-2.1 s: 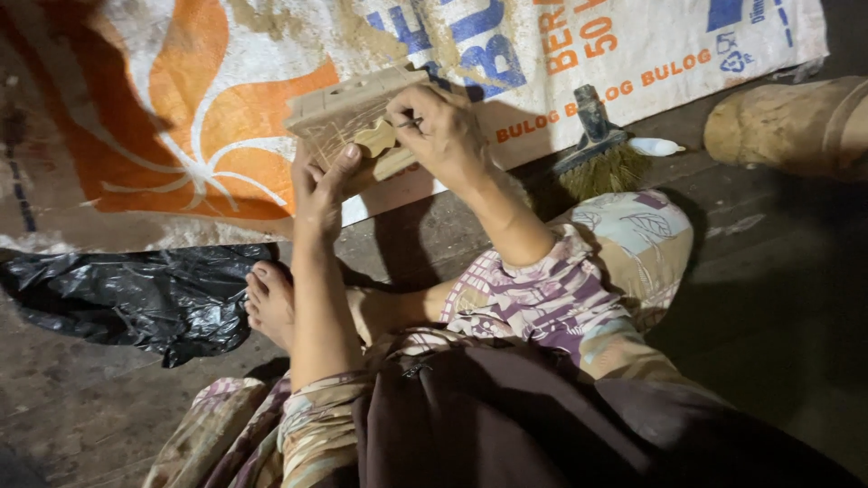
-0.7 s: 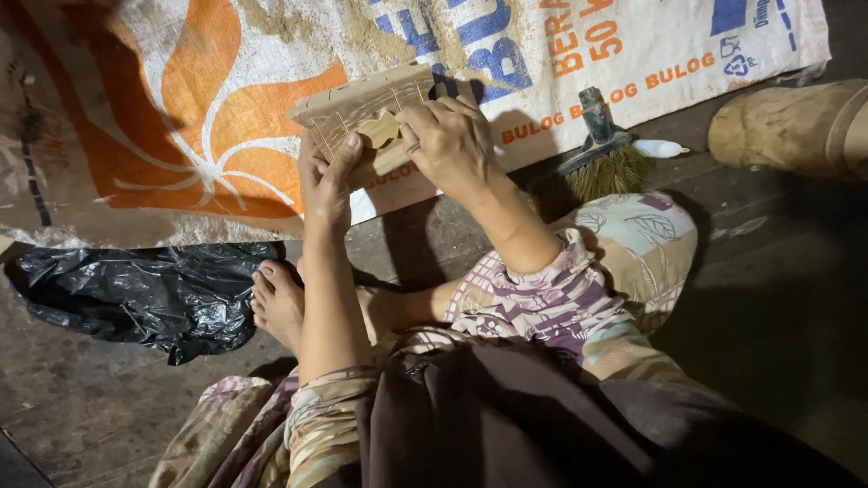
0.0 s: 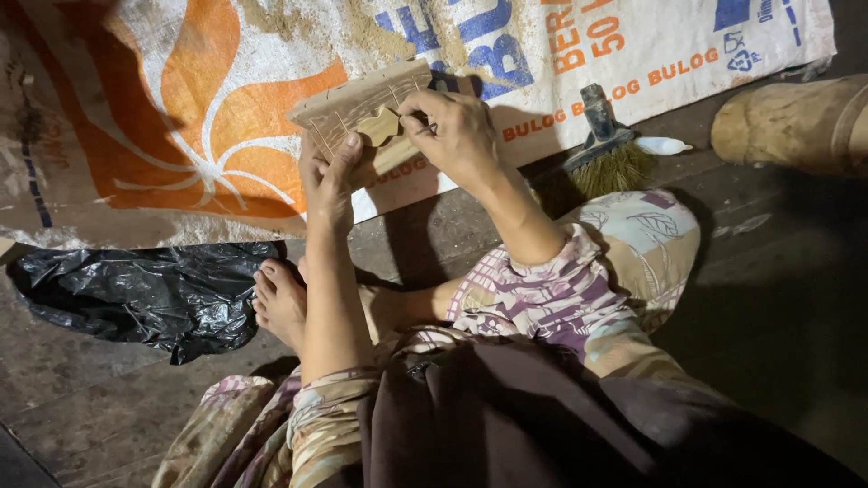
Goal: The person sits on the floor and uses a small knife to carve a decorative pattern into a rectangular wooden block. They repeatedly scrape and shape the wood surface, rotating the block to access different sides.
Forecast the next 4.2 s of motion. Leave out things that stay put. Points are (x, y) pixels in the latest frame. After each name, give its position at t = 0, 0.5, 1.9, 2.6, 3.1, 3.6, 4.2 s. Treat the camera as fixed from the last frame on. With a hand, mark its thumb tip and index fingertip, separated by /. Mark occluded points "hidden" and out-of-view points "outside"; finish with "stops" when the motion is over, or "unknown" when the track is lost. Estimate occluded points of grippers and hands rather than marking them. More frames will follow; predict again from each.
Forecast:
small thin carving knife: (399, 115) (420, 107) (397, 125) (399, 136) hidden hidden hidden
left hand: (359, 138)/(342, 118) (364, 148)/(351, 129) (344, 154)/(329, 176) (338, 151)/(314, 155) (356, 145)/(337, 136) (367, 139)/(345, 121) (361, 135)/(342, 118)
right hand: (414, 116)/(409, 125) (407, 107)/(410, 107) (424, 99)/(402, 114) (408, 107)/(408, 122) (408, 101)/(404, 89) (422, 99)/(418, 91) (439, 118)/(438, 135)

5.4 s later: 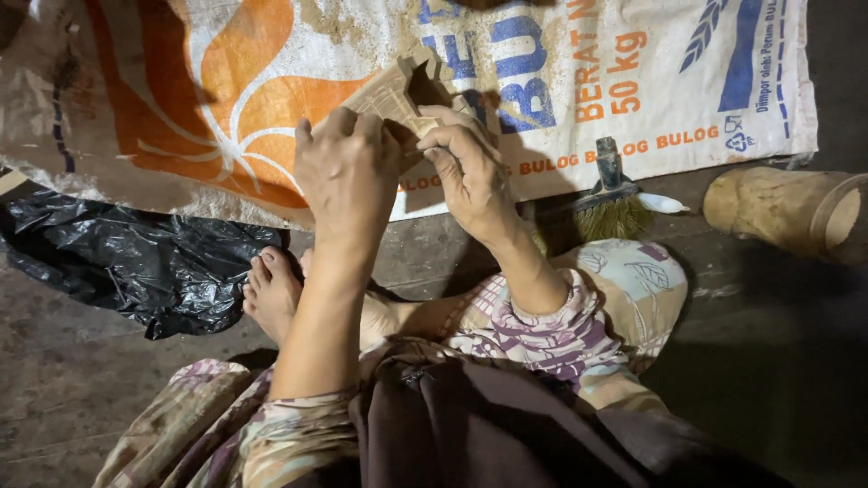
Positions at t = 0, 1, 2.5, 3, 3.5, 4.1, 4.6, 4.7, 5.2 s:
carved rectangular wooden block: (393, 115) (388, 115) (381, 116) (374, 116) (376, 123) (371, 130) stops
left hand: (381, 134)/(377, 134) (384, 158)/(368, 135) (374, 141)/(348, 136) (367, 154)/(356, 147) (377, 158)/(381, 145) (407, 179)/(399, 173) (408, 174)/(378, 148) (405, 173)/(377, 144) (410, 163)/(387, 153)
right hand: (431, 143)/(421, 146) (416, 153)/(409, 155) (413, 155)/(407, 156) (412, 157)/(407, 157) (415, 167)/(409, 166) (417, 164)/(411, 162) (413, 164)/(406, 164) (410, 165)/(405, 166) (419, 161)/(412, 159)

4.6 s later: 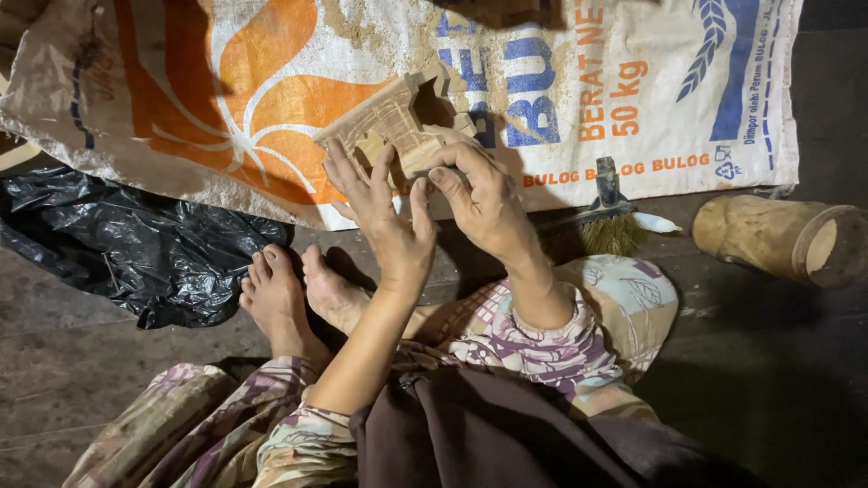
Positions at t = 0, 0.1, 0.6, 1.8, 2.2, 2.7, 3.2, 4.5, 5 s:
small thin carving knife: hidden hidden hidden (397, 136) (374, 138) (392, 160) (408, 180) hidden (457, 104)
left hand: (418, 175)/(393, 148) (416, 174)/(392, 143) (421, 164)/(400, 153) (361, 168)/(344, 153) (357, 172)/(353, 151) (352, 173)/(374, 151) (338, 169)/(356, 135) (346, 165)/(384, 154) (391, 158)/(382, 150)
right hand: (431, 161)/(423, 161) (428, 162)/(422, 163) (434, 160)/(427, 159) (413, 147)/(402, 138) (393, 147)/(376, 138) (385, 149)/(371, 143) (421, 185)/(413, 180) (404, 195)/(406, 206) (470, 124)/(460, 115)

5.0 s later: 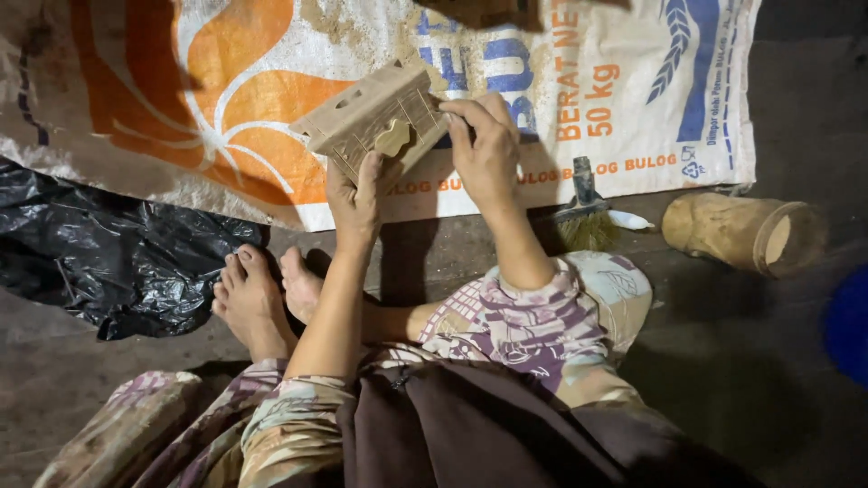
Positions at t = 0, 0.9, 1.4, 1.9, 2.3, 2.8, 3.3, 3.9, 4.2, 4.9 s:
carved rectangular wooden block: (374, 123) (376, 121) (373, 110) (405, 98) (393, 109) (399, 114) (399, 111) (399, 111) stops
small thin carving knife: (437, 98) (445, 152) (485, 124) (471, 99) (440, 99) (442, 138) (395, 131) (390, 132) (408, 194) (464, 116)
left hand: (370, 152)/(360, 144) (362, 142)/(355, 135) (308, 124)/(334, 125) (383, 148)/(367, 123) (380, 158)/(366, 143) (376, 158)/(360, 140) (360, 158)/(365, 145) (368, 158)/(370, 145) (352, 141)/(363, 131) (365, 148)/(353, 131)
right hand: (450, 118)/(440, 109) (457, 156)/(448, 156) (501, 134)/(488, 126) (479, 121)/(468, 107) (451, 115)/(442, 104) (451, 155)/(442, 151) (414, 146)/(402, 135) (405, 148)/(394, 138) (420, 202)/(411, 201) (470, 133)/(462, 123)

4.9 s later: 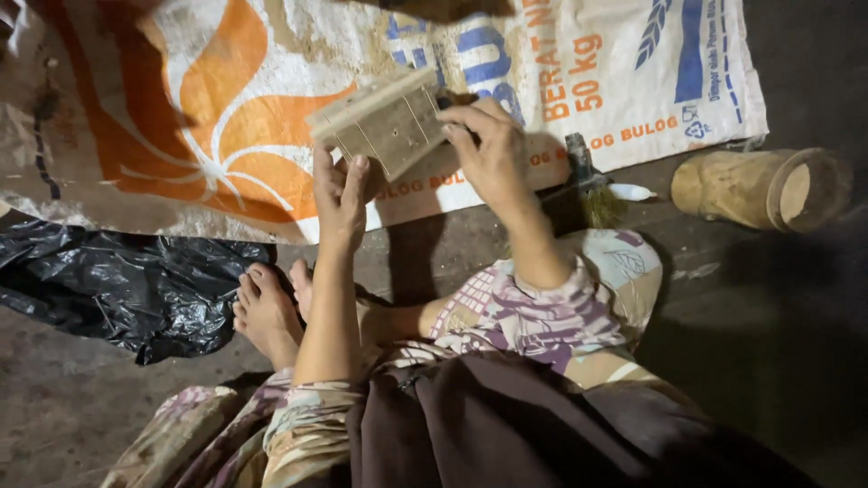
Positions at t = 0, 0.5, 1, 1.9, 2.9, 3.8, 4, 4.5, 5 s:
carved rectangular wooden block: (381, 125) (383, 128) (386, 127) (386, 127) (392, 128) (401, 137) (402, 145) (388, 137) (382, 138)
small thin carving knife: (438, 114) (416, 110) (430, 138) (370, 140) (362, 157) hidden hidden (436, 112) (435, 108)
left hand: (350, 159)/(338, 144) (349, 166)/(339, 153) (356, 168)/(346, 156) (355, 170)/(356, 142) (350, 172)/(358, 151) (319, 165)/(359, 147) (366, 150)/(367, 137) (378, 162)/(355, 144) (377, 162)/(354, 136)
right hand: (447, 130)/(437, 121) (432, 121)/(422, 114) (442, 149)/(432, 147) (389, 152)/(374, 144) (383, 169)/(365, 162) (408, 212)/(402, 217) (435, 219)/(432, 222) (452, 122)/(442, 109) (444, 107)/(437, 94)

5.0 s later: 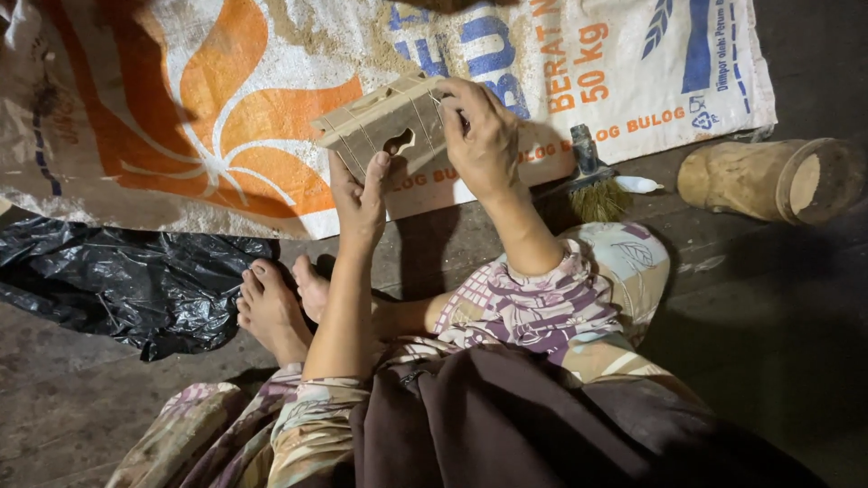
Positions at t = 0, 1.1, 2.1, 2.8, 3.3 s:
carved rectangular wooden block: (385, 129) (384, 134) (386, 128) (401, 120) (461, 110)
small thin carving knife: (438, 98) (420, 112) (373, 135) (487, 147) (541, 121)
left hand: (381, 154)/(356, 128) (329, 159)/(353, 163) (333, 157)/(337, 146) (395, 174)/(376, 137) (447, 141)/(432, 123)
right hand: (448, 97)/(440, 83) (430, 113)/(425, 103) (382, 135)/(378, 127) (496, 148)/(488, 134) (546, 125)/(552, 116)

